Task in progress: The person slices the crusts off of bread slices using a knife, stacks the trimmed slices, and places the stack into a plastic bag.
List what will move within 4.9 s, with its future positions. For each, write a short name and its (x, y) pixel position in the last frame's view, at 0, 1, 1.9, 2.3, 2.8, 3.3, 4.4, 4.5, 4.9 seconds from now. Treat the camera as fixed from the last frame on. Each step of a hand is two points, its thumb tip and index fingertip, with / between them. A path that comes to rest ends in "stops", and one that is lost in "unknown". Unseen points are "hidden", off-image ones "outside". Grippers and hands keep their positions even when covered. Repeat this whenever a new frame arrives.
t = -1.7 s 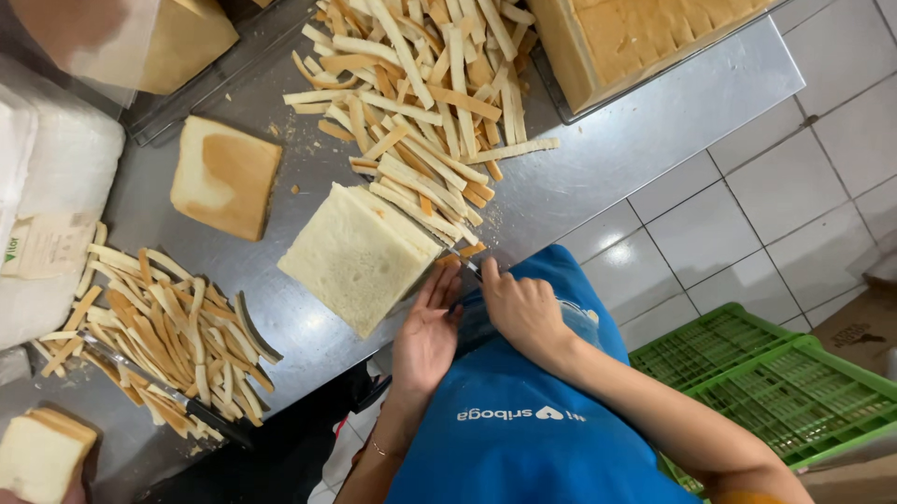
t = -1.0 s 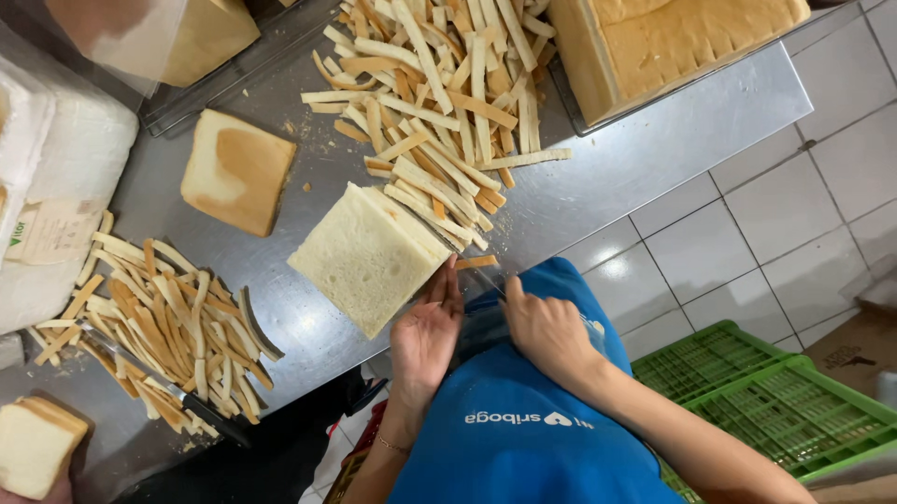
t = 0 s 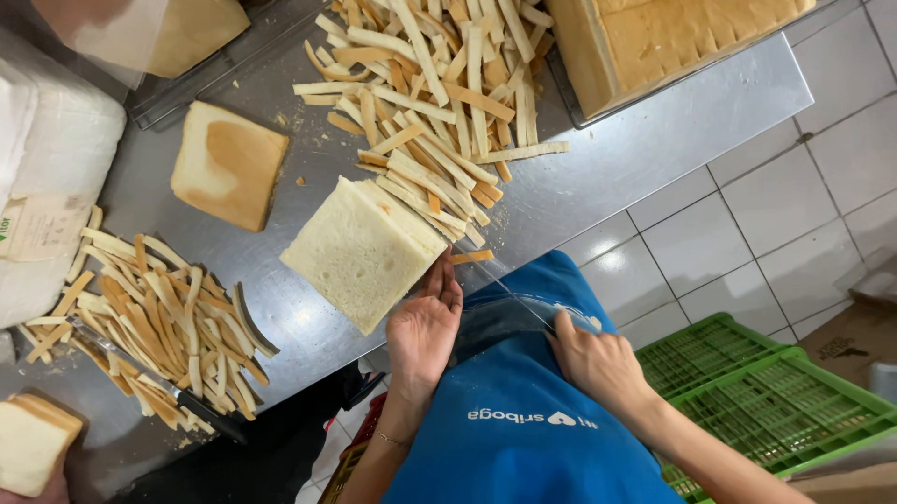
black-handled bread knife: (507, 291) (510, 289) (532, 303) (455, 190) (418, 62) (427, 78) stops
stack of trimmed white bread slices: (362, 253) (361, 256) (359, 258) (361, 262) (361, 262) (345, 274) (288, 291) (301, 284) (274, 297)
pile of bread crust strips: (428, 102) (428, 102) (428, 102) (423, 102) (408, 98) stops
left hand: (433, 314)/(437, 265) (431, 308)/(426, 262) (424, 305)/(429, 267) (433, 341)/(471, 306) (261, 345)/(270, 316) (280, 315)/(291, 307) (266, 317)/(260, 306) (272, 306)/(260, 302) (232, 304)/(205, 270)
right hand: (556, 346)/(563, 339) (552, 341)/(569, 339) (588, 369)/(594, 359) (490, 245)/(497, 239) (493, 176)/(504, 154) (378, 236)/(392, 247) (327, 265)/(348, 234) (354, 253)/(355, 234) (471, 175)/(462, 139)

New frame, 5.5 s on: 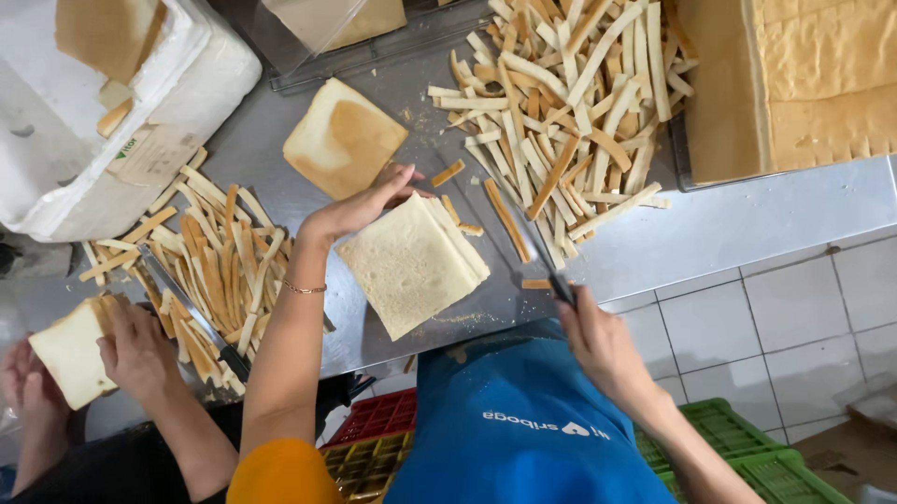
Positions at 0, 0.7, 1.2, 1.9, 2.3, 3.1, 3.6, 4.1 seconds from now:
black-handled bread knife: (540, 249) (505, 287) (511, 289) (520, 305) (518, 301) (515, 293) (507, 283) (554, 257)
left hand: (407, 172)/(420, 182) (426, 193)/(428, 193) (432, 190)/(428, 208) (432, 189)/(427, 182) (432, 187)/(428, 182) (437, 190)/(429, 183) (436, 191)/(423, 181) (419, 187)/(407, 168)
right hand: (560, 320)/(568, 317) (532, 350)/(551, 356) (534, 350)/(551, 359) (544, 375)/(558, 376) (543, 369)/(558, 373) (541, 364)/(556, 370) (526, 336)/(534, 335) (579, 320)/(591, 318)

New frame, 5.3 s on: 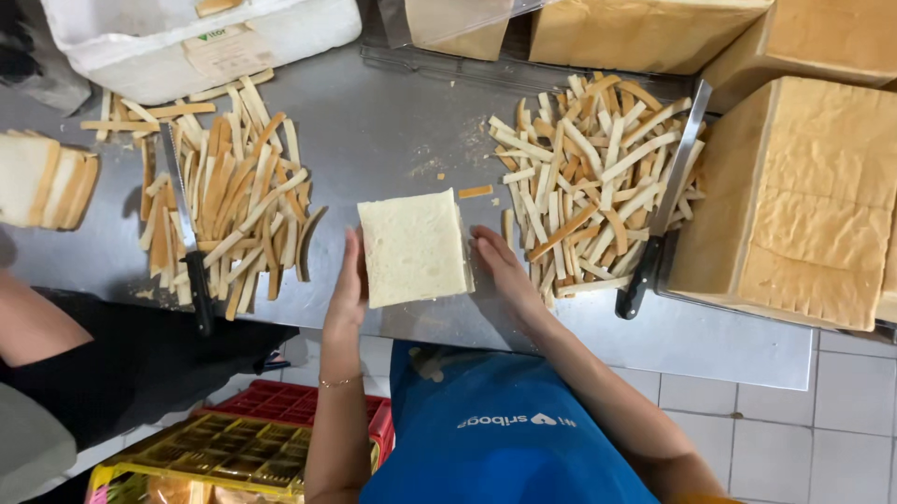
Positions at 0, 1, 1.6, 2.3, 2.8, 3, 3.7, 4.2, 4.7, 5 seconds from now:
clear plastic bag: hidden outside outside outside (666, 229) (645, 237) (159, 226) (302, 253) (303, 291) (303, 342)
left hand: (352, 231)/(378, 218) (310, 201)/(331, 188) (364, 81)/(379, 65) outside (438, 67)/(440, 46) (348, 181)/(359, 137) (113, 289)/outside (354, 225)/(400, 216) (352, 263)/(377, 234) (368, 293)/(378, 252)
right hand: (484, 248)/(476, 237) (493, 265)/(492, 267) (418, 91)/(396, 21) outside (852, 230)/(840, 234) (721, 273)/(718, 277) (541, 321)/(524, 315) (441, 314)/(451, 300) (473, 250)/(478, 238) (468, 204)/(459, 207)

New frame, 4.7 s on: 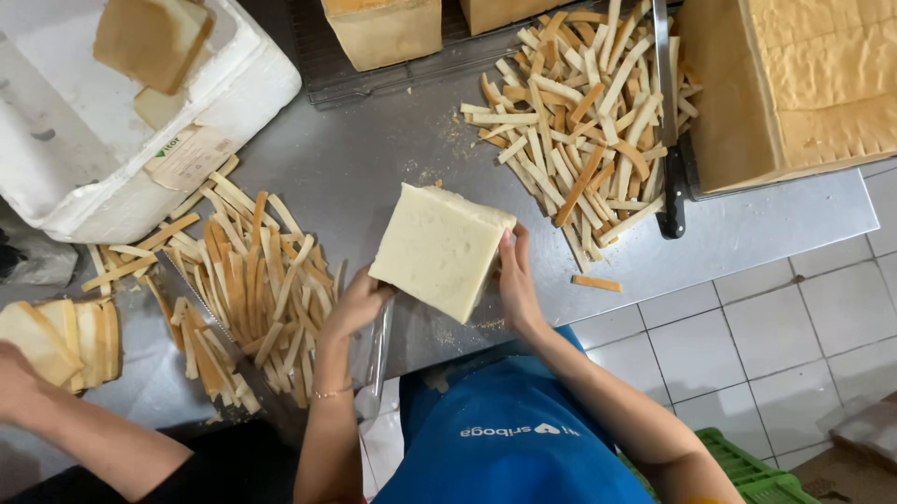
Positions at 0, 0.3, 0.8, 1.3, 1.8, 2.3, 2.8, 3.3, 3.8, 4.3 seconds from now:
clear plastic bag: (367, 350) (394, 399) (328, 416) (366, 463) outside outside outside (768, 488) (767, 317) (815, 464)
left hand: (394, 302)/(403, 264) (423, 323)/(414, 281) (299, 329)/(220, 313) (488, 376)/(477, 380) (692, 500)/(687, 502) outside (653, 470)/(658, 464) outside/(825, 498) (844, 393)/(820, 383) unknown
right hand: (511, 237)/(505, 223) (480, 196)/(469, 203) (547, 251)/(535, 234) (473, 379)/(445, 342) (689, 483)/(649, 442) outside/(716, 496) outside (860, 484)/outside (787, 371)/(789, 369) (816, 325)/(726, 284)

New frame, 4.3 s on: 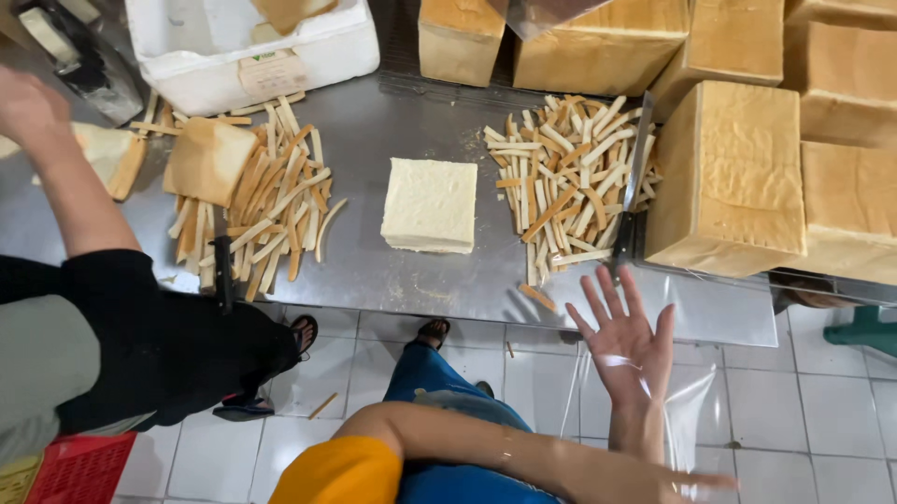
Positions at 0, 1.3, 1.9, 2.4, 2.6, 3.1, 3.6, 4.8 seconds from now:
clear plastic bag: (638, 399) (586, 430) (617, 324) (491, 377) (459, 367) (548, 233) (552, 327) (543, 373)
right hand: (675, 315)/(625, 278) (507, 431)/(471, 392) (657, 372)/(647, 343) (514, 238)/(513, 248) (494, 225)/(490, 243) (518, 270)/(469, 240) (538, 289)/(528, 213) (620, 360)/(608, 329)

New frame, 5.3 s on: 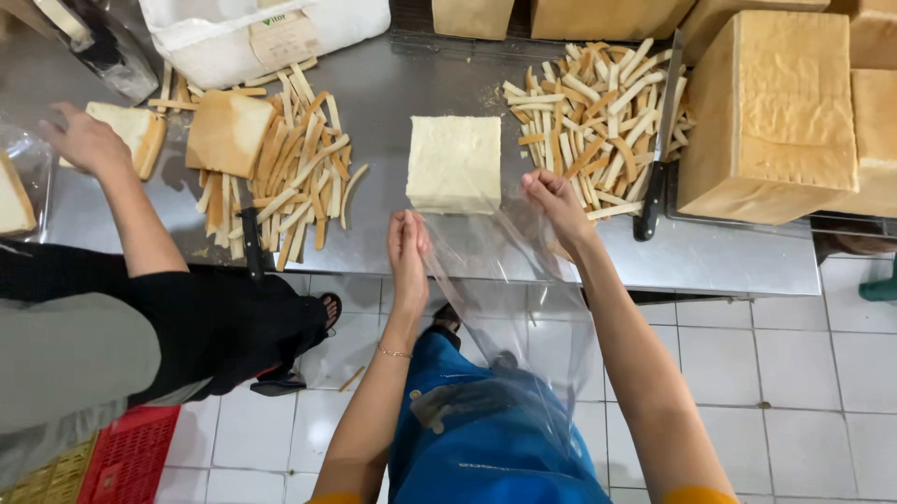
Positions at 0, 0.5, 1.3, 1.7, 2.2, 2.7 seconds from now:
stack of trimmed white bread slices: (454, 164) (454, 164) (454, 164) (455, 124) (454, 119) (462, 92)
clear plastic bag: (512, 329) (476, 290) (477, 273) (493, 274) (486, 259) (488, 214)
left hand: (406, 221)/(422, 231) (391, 188)/(402, 204) (397, 172)/(405, 192) (478, 161)/(520, 154) (450, 162)/(500, 152) (454, 111)/(497, 83)
right hand: (523, 183)/(522, 197) (514, 168)/(505, 184) (507, 157)/(501, 176) (506, 168)/(502, 182) (510, 235)/(480, 227) (513, 180)/(487, 162)

